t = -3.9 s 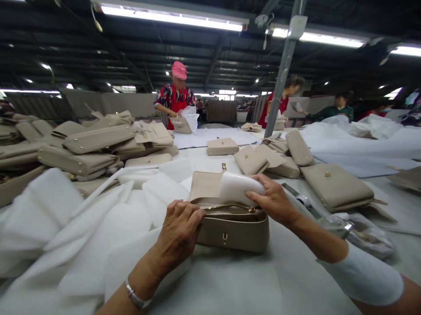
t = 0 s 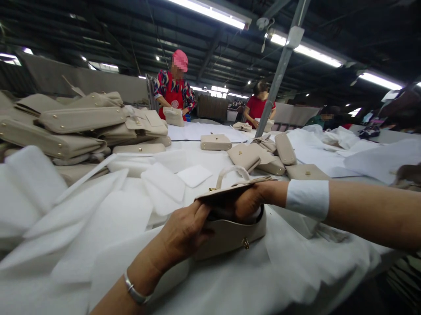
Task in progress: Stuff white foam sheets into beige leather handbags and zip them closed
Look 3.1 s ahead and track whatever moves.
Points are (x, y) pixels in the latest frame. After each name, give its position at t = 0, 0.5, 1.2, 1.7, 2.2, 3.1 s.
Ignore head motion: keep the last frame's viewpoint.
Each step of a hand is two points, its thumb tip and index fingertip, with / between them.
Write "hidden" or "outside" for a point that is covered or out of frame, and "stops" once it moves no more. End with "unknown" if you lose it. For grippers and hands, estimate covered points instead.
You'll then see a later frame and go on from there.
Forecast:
beige leather handbag: (230, 227) (234, 229) (231, 229) (240, 231) (234, 227) (243, 219)
left hand: (206, 230)/(212, 209) (209, 228)/(207, 227) (209, 230)/(212, 225) (207, 225)/(208, 230) (211, 227)/(213, 220) (263, 212)/(255, 209)

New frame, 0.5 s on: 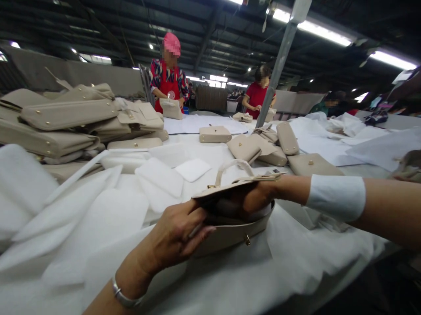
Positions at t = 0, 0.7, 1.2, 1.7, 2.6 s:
beige leather handbag: (232, 226) (229, 226) (239, 227) (232, 223) (242, 214)
left hand: (205, 226)/(203, 225) (205, 228)/(208, 223) (203, 223)/(204, 227) (208, 225)/(210, 216) (263, 207)/(255, 204)

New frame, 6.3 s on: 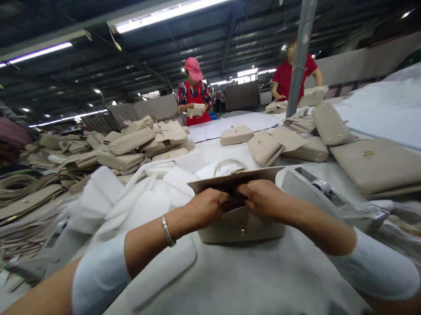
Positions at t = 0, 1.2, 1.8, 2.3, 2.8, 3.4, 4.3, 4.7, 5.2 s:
beige leather handbag: (240, 217) hidden (232, 222) (231, 220) (236, 223) (239, 216) stops

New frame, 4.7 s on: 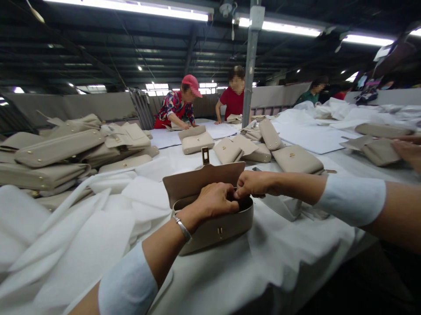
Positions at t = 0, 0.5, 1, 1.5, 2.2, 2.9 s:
beige leather handbag: (212, 219) (213, 217) (215, 222) (216, 244) (210, 251) (206, 246)
left hand: (238, 205)/(234, 201) (237, 195)/(233, 197) (232, 200)/(227, 202) (215, 212)/(212, 215) (177, 225)/(174, 230) (173, 231)/(164, 211)
right hand: (237, 199)/(245, 195) (247, 200)/(239, 197) (252, 206)/(250, 207) (253, 217)/(262, 217) (254, 227)/(265, 233) (250, 224)/(249, 230)

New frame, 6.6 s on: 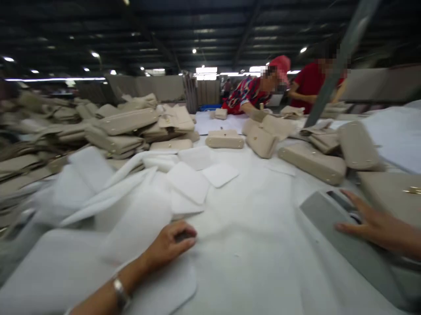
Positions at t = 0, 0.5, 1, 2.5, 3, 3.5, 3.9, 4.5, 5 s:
beige leather handbag: (129, 121) (129, 121) (129, 121) (128, 122) (122, 98) (57, 50) (154, 228) (207, 260) (206, 294)
white foam sheet: (161, 284) (161, 284) (163, 281) hidden (186, 201) (182, 191) hidden hidden hidden
left hand: (194, 241)/(196, 239) (105, 208)/(122, 205) (32, 299)/outside (122, 127)/(115, 113) (123, 110)/(106, 104) (18, 61)/(45, 68) outside/(129, 271) outside outside
right hand: (336, 223)/(341, 190) outside/(168, 268) outside/(150, 283) unknown

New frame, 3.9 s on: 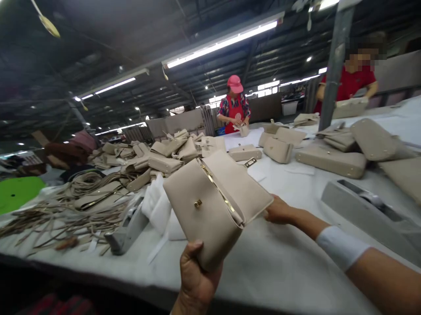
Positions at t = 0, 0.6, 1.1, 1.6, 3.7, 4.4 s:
beige leather handbag: (210, 206) (245, 225) (247, 240) (246, 245) hidden (246, 234)
left hand: (200, 242)/(203, 224) (282, 275)/(283, 265) (211, 244)/(211, 231) (209, 247)/(208, 257) unknown
right hand: (267, 214)/(254, 201) (270, 203)/(266, 199) (264, 211)/(258, 210) (262, 203)/(266, 186) (246, 207)/(243, 189) unknown

